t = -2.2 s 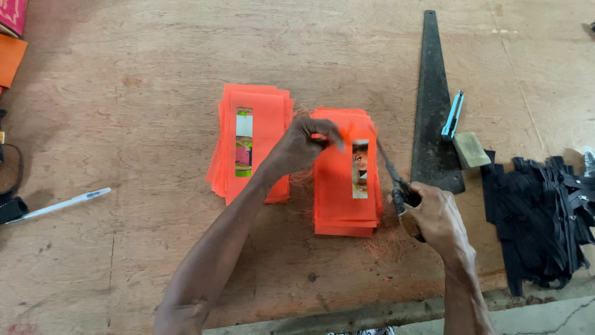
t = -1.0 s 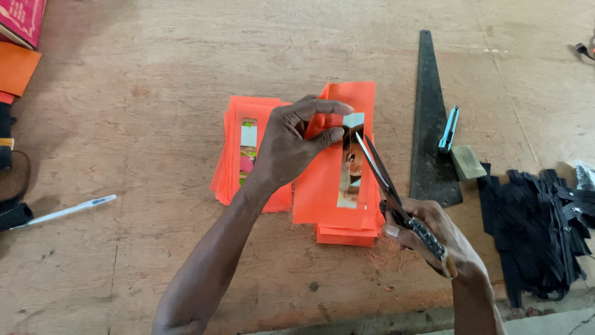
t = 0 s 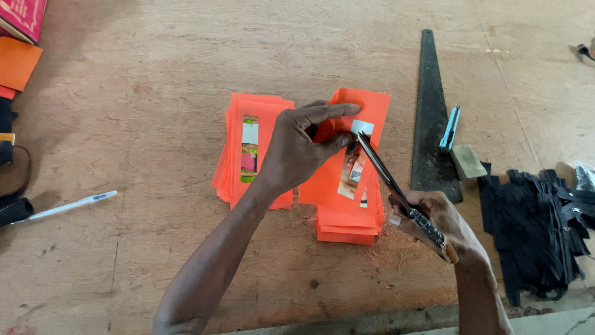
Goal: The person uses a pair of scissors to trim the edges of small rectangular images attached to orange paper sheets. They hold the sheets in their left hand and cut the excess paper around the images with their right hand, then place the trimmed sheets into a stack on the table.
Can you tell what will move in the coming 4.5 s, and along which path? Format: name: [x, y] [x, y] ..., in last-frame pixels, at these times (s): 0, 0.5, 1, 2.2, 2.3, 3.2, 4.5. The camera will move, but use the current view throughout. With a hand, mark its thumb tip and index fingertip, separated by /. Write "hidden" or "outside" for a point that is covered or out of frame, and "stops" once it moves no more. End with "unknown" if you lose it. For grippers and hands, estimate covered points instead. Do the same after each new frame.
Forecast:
large metal scissors with wrapped black handles: [402, 197] [402, 195] [394, 196] [361, 198] [360, 198] [350, 197] [453, 167]
orange sheet with pale-ended portrait strip: [345, 151] [343, 151] [336, 160] [356, 143] [357, 145] [359, 143] [364, 161]
left hand: [349, 140]/[358, 105] [346, 139]/[357, 107] [344, 143]/[357, 114] [347, 130]/[346, 101] [347, 130]/[347, 100] [347, 130]/[346, 101] [333, 168]/[305, 105]
right hand: [388, 220]/[402, 222] [392, 218]/[403, 217] [393, 218]/[406, 223] [344, 219]/[347, 218] [343, 216]/[345, 218] [330, 211]/[335, 220] [399, 203]/[395, 195]

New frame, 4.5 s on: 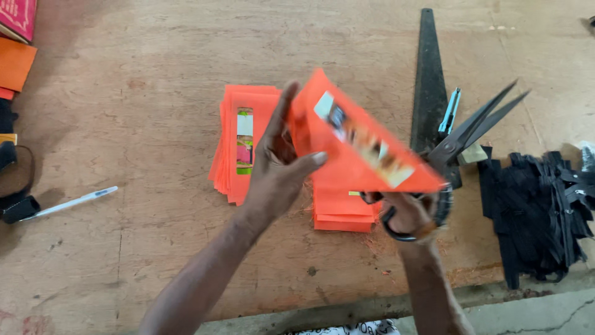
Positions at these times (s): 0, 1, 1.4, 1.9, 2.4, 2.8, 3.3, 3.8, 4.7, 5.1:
large metal scissors with wrapped black handles: [444, 154] [426, 157] [402, 179] [381, 189] [384, 186] [385, 185] [385, 186] [379, 186] [352, 189] [347, 188]
orange sheet with pale-ended portrait strip: [353, 149] [329, 198] [331, 139] [347, 146] [352, 139] [352, 139] [351, 141] [343, 149] [349, 123] [348, 119]
left hand: [320, 156]/[291, 92] [344, 189]/[368, 166] [326, 122]/[332, 102] [332, 123]/[337, 98] [332, 125]/[338, 98] [332, 127]/[338, 97] [332, 128]/[337, 100] [325, 129]/[340, 108] [328, 123]/[330, 91] [330, 122]/[329, 89]
right hand: [390, 191]/[386, 183] [406, 181]/[402, 171] [387, 209]/[384, 191] [375, 217]/[378, 217] [376, 212]/[383, 212] [375, 209]/[397, 213] [375, 208]/[393, 212] [374, 211]/[394, 216] [337, 211]/[337, 213] [332, 206]/[336, 211]

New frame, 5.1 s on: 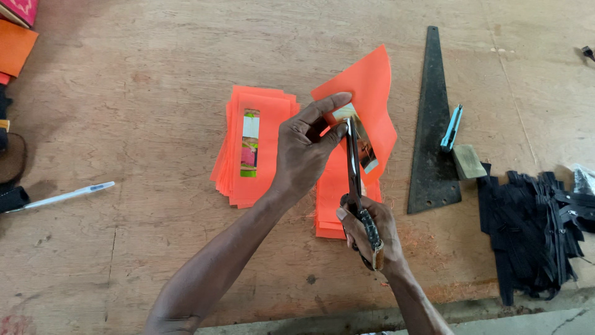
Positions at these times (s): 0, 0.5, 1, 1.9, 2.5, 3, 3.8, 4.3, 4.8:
large metal scissors with wrapped black handles: [355, 195] [353, 193] [351, 192] [378, 223] [381, 195] [406, 192] [400, 188] [419, 195] [394, 203]
orange sheet with pale-ended portrait strip: [363, 128] [364, 125] [364, 127] [298, 138] [262, 148] stops
orange sheet with dark-haired portrait strip: [341, 182] [341, 182] [341, 182] [341, 182] [341, 182] [362, 169] [369, 154] [340, 131] [347, 154]
left hand: [344, 129]/[346, 96] [343, 128]/[345, 96] [343, 129]/[347, 97] [301, 122]/[305, 83] [264, 132]/[279, 93] [343, 141]/[345, 137] [340, 131]/[352, 127] [341, 125]/[344, 106] [349, 133]/[356, 110]
right hand: [339, 212]/[343, 217] [335, 209]/[340, 220] [335, 208]/[337, 218] [358, 246]/[363, 251] [368, 214]/[371, 217] [396, 202]/[405, 208] [405, 205]/[411, 210] [399, 210]/[404, 204] [382, 228]/[392, 228]

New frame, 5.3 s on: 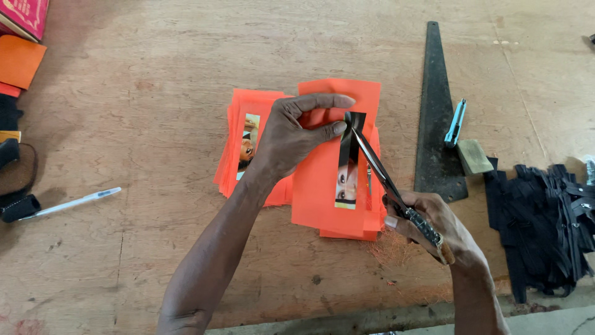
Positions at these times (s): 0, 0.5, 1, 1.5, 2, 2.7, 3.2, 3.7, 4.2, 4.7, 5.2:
large metal scissors with wrapped black handles: [395, 196] [396, 196] [385, 194] [383, 196] [388, 200] [407, 197] [407, 195] [408, 196] [393, 201] [376, 197] [372, 196]
orange sheet with dark-haired portrait strip: [336, 157] [341, 148] [341, 135] [346, 135] [343, 147] [335, 144] [335, 144] [334, 144] [328, 154] [347, 142] [351, 138]
left hand: [341, 128]/[348, 104] [343, 130]/[347, 99] [347, 123]/[345, 94] [353, 127]/[351, 97] [348, 129]/[349, 102] [352, 132]/[360, 100] [352, 135]/[360, 102] [353, 136]/[361, 104] [341, 135]/[356, 113] [349, 128]/[351, 98] [350, 127]/[349, 96]
right hand: [387, 222]/[395, 220] [390, 222]/[397, 223] [370, 210]/[377, 213] [368, 209]/[372, 214] [373, 221]/[382, 226] [394, 219]/[406, 218] [393, 215]/[410, 220] [396, 215]/[413, 223] [389, 231]/[402, 233] [363, 225]/[367, 233] [361, 223]/[365, 231]

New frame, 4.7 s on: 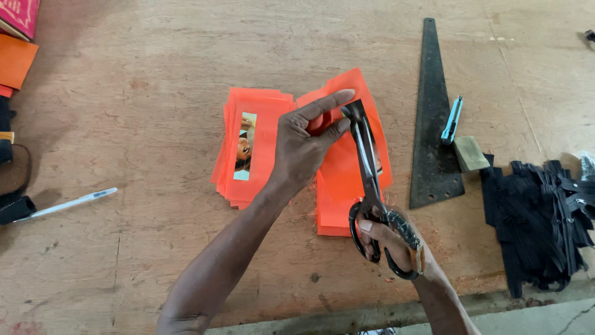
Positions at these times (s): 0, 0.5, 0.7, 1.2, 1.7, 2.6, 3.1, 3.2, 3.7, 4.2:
large metal scissors with wrapped black handles: [373, 194] [369, 193] [368, 191] [364, 187] [363, 187] [361, 191] [363, 192] [361, 191] [374, 203] [430, 154]
orange sheet with dark-haired portrait strip: [347, 140] [352, 135] [353, 135] [349, 133] [350, 135] [353, 134] [352, 134] [352, 133] [330, 113] [355, 212]
left hand: [346, 124]/[348, 94] [348, 123]/[346, 92] [349, 122]/[347, 91] [348, 122]/[345, 91] [350, 123]/[348, 95] [352, 125]/[348, 95] [351, 126]/[349, 96] [352, 127]/[350, 99] [322, 114]/[307, 73] [340, 163]/[338, 144]
right hand: [361, 223]/[364, 230] [359, 220]/[362, 228] [355, 214]/[354, 214] [347, 206]/[349, 208] [345, 205]/[348, 210] [343, 209]/[346, 211] [343, 206]/[346, 210] [340, 205]/[345, 217] [349, 224]/[352, 216] [385, 206]/[398, 192]

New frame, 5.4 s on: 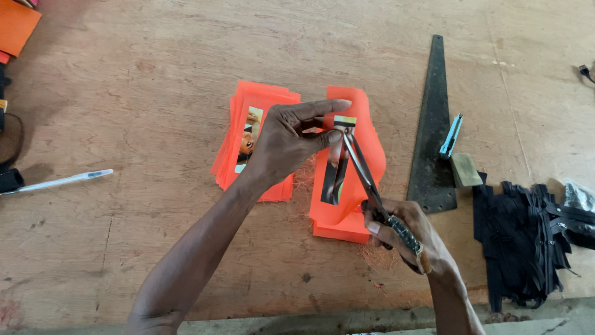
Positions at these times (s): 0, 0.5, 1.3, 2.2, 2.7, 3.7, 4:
large metal scissors with wrapped black handles: [376, 200] [383, 196] [387, 195] [364, 204] [353, 199] [347, 198] [346, 197]
orange sheet with dark-haired portrait strip: [351, 155] [353, 153] [353, 153] [354, 133] [361, 137] [359, 128] [358, 128]
right hand: [368, 225]/[371, 226] [374, 220]/[387, 221] [379, 218]/[394, 220] [356, 235]/[356, 239] [339, 221]/[341, 228] [330, 215]/[334, 221] [331, 214]/[334, 219]

